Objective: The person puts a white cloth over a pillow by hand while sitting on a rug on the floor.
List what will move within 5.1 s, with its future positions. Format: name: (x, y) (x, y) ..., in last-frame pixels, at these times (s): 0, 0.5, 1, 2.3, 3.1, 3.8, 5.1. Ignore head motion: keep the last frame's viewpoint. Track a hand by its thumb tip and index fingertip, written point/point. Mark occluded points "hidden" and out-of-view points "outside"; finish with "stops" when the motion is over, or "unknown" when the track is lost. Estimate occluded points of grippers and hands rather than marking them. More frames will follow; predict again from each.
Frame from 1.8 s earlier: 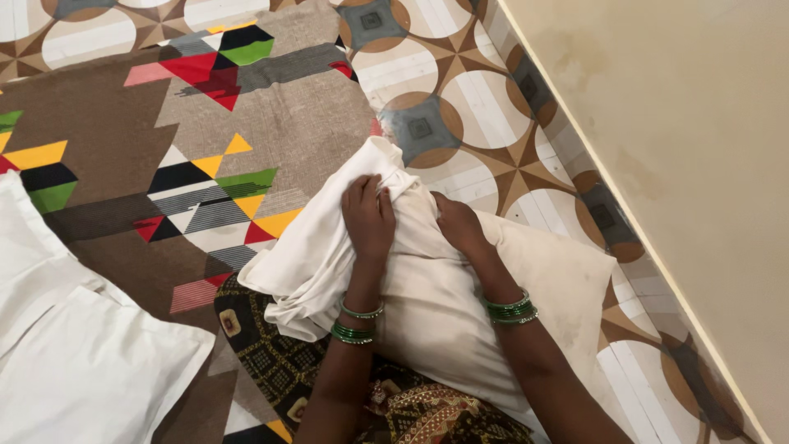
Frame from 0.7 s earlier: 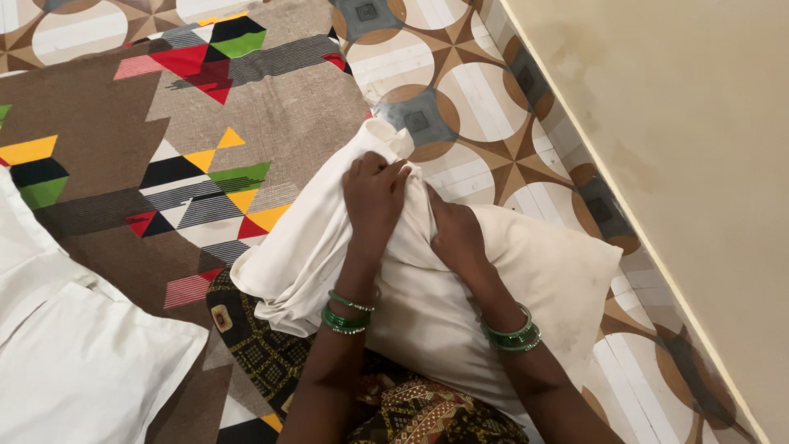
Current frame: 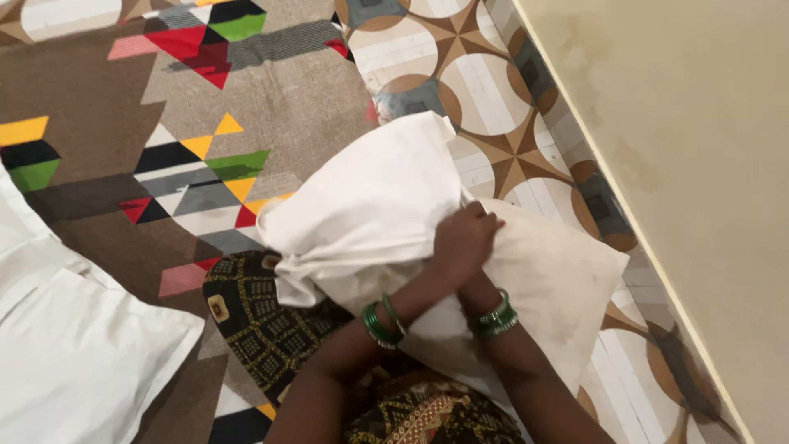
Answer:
white pillowcase: (367, 203) (381, 192) (395, 188) (383, 185) (377, 183) (363, 166) (358, 177)
off-white bare pillow: (475, 286) (464, 293) (473, 293) (489, 262) (481, 254) (463, 248) (444, 250)
left hand: (502, 226)/(492, 228) (412, 230)/(399, 205) (387, 249)/(354, 215) (392, 240)/(390, 232) (365, 238)/(329, 218) (350, 226)/(323, 191) (436, 259)/(438, 242)
right hand: (456, 216)/(465, 213) (438, 202)/(444, 192) (450, 208)/(461, 180) (384, 223)/(382, 197) (393, 246)/(390, 226) (421, 195)/(412, 188) (413, 190)/(403, 167)

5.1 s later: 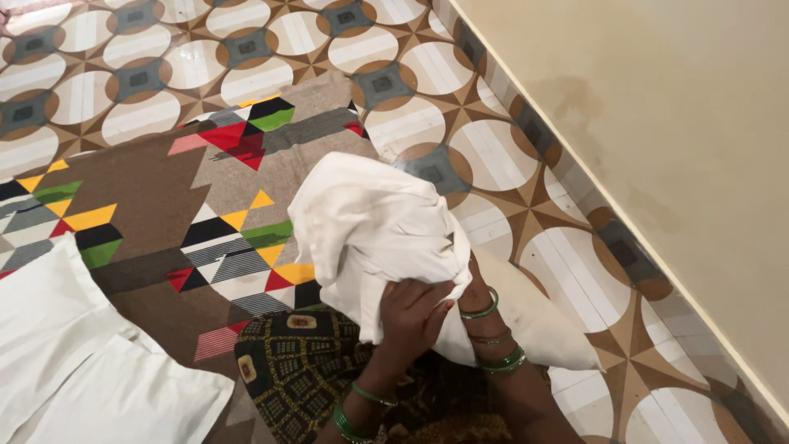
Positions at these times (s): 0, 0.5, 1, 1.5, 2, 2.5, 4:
white pillowcase: (376, 234) (385, 255) (379, 270) (384, 261) (388, 227) (365, 188) (357, 218)
off-white bare pillow: (462, 296) (459, 301) (466, 305) (470, 299) (467, 301) (422, 307) (399, 319)
left hand: (453, 303)/(452, 287) (325, 261)/(316, 249) (271, 236)/(269, 222) (368, 187)/(369, 163) (394, 269)/(382, 244) (369, 188)/(344, 124) (393, 206)/(392, 203)
right hand: (427, 242)/(417, 223) (435, 262)/(425, 239) (438, 282)/(427, 255) (443, 278)/(432, 250) (459, 260)/(444, 230) (426, 292)/(417, 251) (389, 266)/(386, 246)

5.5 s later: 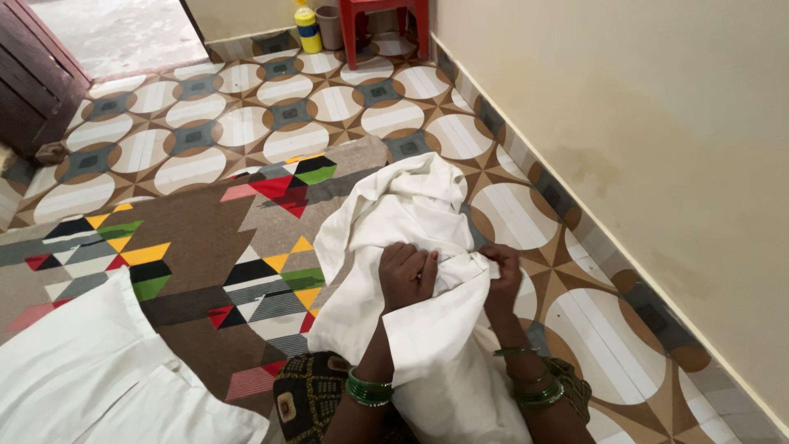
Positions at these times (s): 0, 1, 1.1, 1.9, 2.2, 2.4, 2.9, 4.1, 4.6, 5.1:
white pillowcase: (397, 253) (423, 251) (425, 248) (422, 242) (409, 233) (418, 243) (428, 246) (430, 254) (430, 260) (434, 254)
off-white bare pillow: (441, 358) (452, 355) (454, 357) (453, 348) (444, 339) (450, 344) (455, 346) (454, 345) (456, 356) (460, 356)
left hand: (435, 252)/(428, 263) (446, 239)/(434, 230) (444, 242)/(435, 233) (453, 258)/(438, 285) (474, 297)/(457, 317) (458, 290)/(447, 307) (401, 255)/(397, 253) (425, 243)/(412, 218) (435, 288)/(427, 279) (459, 321)/(446, 316)
right hand: (474, 263)/(488, 257) (475, 293)/(480, 282) (477, 302)/(490, 280) (440, 327)/(435, 313) (438, 318)/(433, 305) (436, 314)/(431, 302) (444, 333)/(440, 320) (433, 341)/(431, 326) (433, 357)/(431, 340) (457, 330)/(455, 316)

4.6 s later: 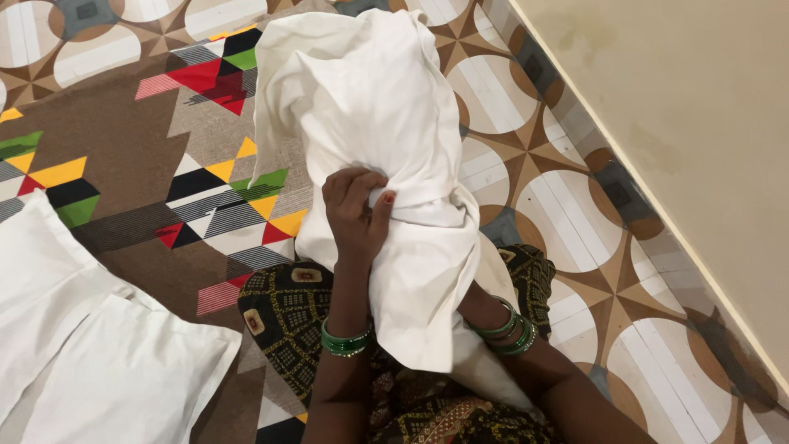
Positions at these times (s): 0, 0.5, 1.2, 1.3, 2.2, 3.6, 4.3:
white pillowcase: (385, 160) (389, 153) (383, 153) (382, 157) (387, 168) (400, 169) (414, 168)
left hand: (392, 192)/(383, 184) (421, 227)/(407, 222) (411, 218)/(396, 229) (411, 220)/(396, 231) (399, 198)/(394, 216) (346, 181)/(340, 172) (351, 179)/(356, 203)
right hand: (397, 262)/(395, 246) (421, 234)/(419, 219) (443, 211)/(458, 193) (438, 209)/(454, 207) (444, 219)/(453, 213) (427, 264)/(445, 259) (439, 260)/(460, 257)

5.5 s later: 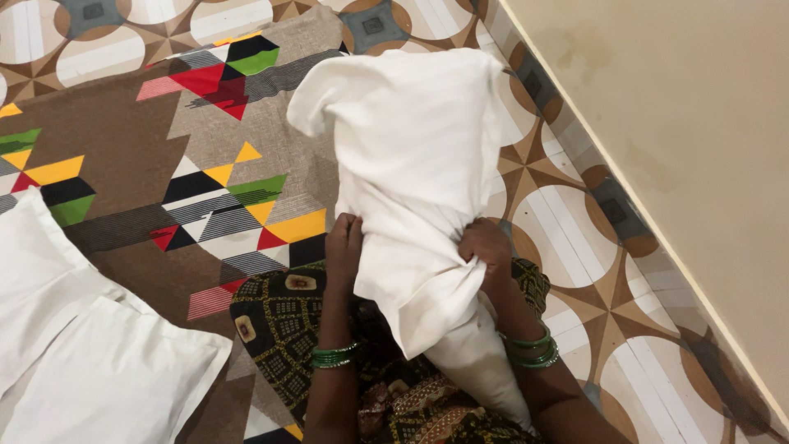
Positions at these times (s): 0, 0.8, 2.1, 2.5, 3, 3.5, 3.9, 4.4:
white pillowcase: (413, 179) (436, 167) (415, 176) (408, 170) stops
left hand: (359, 220)/(359, 227) (396, 217)/(397, 203) (389, 217)/(386, 232) (384, 215)/(383, 234) (379, 212)/(383, 228) (373, 215)/(380, 230) stops
right hand: (455, 259)/(470, 259) (473, 246)/(488, 251) (469, 246)/(480, 252) (473, 228)/(481, 226) (464, 238)/(484, 242) (458, 245)/(481, 245) stops

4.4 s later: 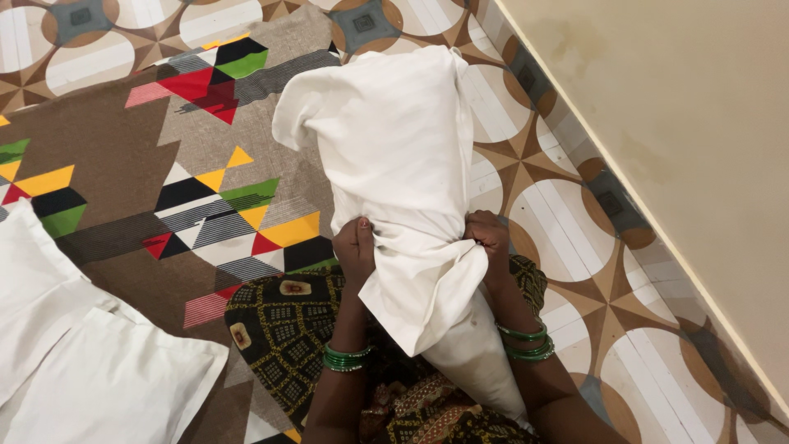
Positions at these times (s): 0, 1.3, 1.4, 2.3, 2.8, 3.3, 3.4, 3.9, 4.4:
left hand: (363, 219)/(371, 234) (418, 232)/(404, 214) (412, 226)/(403, 219) (400, 224)/(387, 239) (389, 228)/(381, 242) (392, 230)/(382, 242) (393, 230)/(383, 242) stops
right hand: (451, 245)/(474, 245) (450, 244)/(470, 245) (450, 246)/(470, 246) (434, 250)/(459, 248) (435, 261)/(461, 262) (438, 258)/(464, 260) stops

